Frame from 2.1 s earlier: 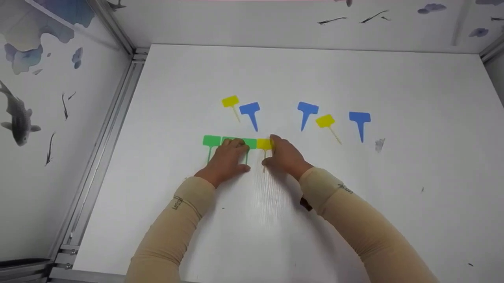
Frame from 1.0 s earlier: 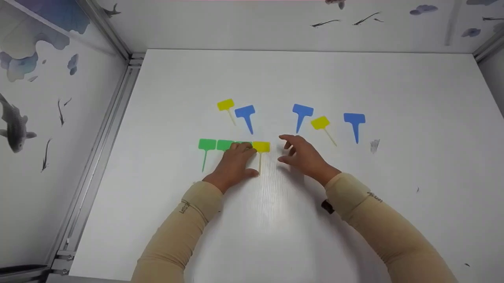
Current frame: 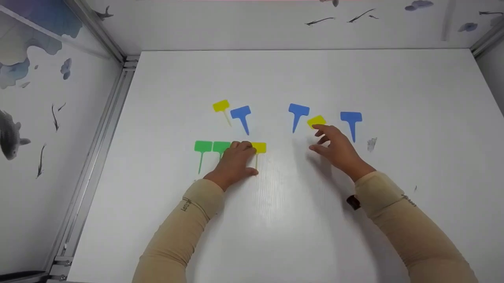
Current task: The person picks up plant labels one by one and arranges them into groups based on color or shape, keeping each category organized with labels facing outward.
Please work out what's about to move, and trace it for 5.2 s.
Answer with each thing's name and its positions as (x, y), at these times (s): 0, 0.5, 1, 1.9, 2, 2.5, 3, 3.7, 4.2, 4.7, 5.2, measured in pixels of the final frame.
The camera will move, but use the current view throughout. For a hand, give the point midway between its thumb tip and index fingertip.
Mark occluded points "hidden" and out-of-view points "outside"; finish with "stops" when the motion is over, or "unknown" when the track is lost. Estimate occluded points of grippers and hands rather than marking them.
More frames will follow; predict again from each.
yellow plant label: (317, 123) (317, 123) (317, 123) (317, 123) (317, 123) (317, 124) (320, 122) (325, 121) (325, 121) (325, 124) (326, 126)
right hand: (315, 138) (331, 129) (333, 130) (327, 127) (326, 128) (326, 128) (328, 126) (333, 126) (333, 126) (332, 129) (333, 131)

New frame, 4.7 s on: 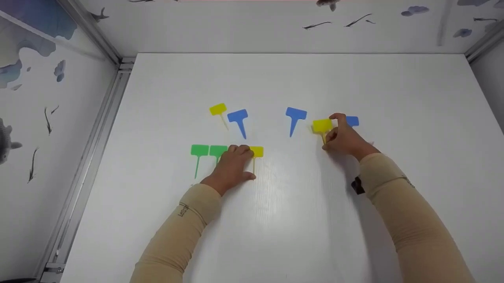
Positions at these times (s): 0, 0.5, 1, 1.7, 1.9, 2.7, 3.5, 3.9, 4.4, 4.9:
yellow plant label: (322, 128) (324, 130) (315, 136) (301, 143) (298, 144) (284, 150) (278, 151) (275, 151) stops
right hand: (330, 133) (330, 136) (322, 141) (308, 148) (305, 149) (291, 154) (285, 155) (283, 156) stops

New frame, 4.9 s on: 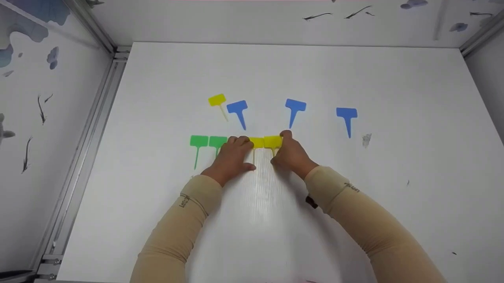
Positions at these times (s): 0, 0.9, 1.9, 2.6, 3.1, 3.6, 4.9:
left hand: (259, 156) (259, 156) (259, 156) (259, 156) (260, 156) (259, 151) (226, 118)

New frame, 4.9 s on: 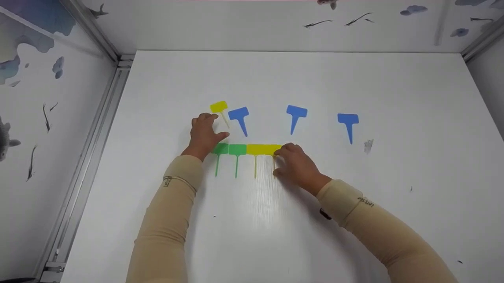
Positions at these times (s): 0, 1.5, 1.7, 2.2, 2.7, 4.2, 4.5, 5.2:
yellow plant label: (220, 108) (220, 109) (219, 109) (219, 109) (220, 109) (222, 106) (222, 107) (235, 108)
left hand: (228, 125) (224, 116) (224, 115) (224, 115) (225, 115) (226, 113) (226, 114) (225, 109)

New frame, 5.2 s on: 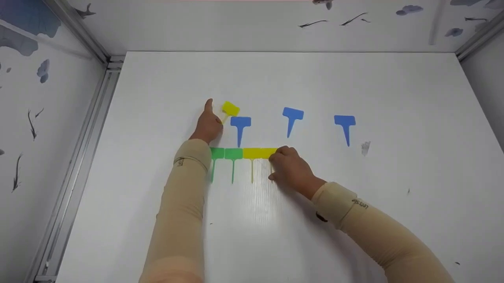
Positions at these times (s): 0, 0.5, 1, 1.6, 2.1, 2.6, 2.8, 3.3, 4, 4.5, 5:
yellow plant label: (230, 111) (233, 113) (233, 113) (233, 113) (229, 113) (223, 117) (222, 117) (223, 117) (223, 117) (220, 117) (218, 117)
left hand: (219, 112) (227, 116) (228, 113) (231, 112) (226, 113) (220, 119) stops

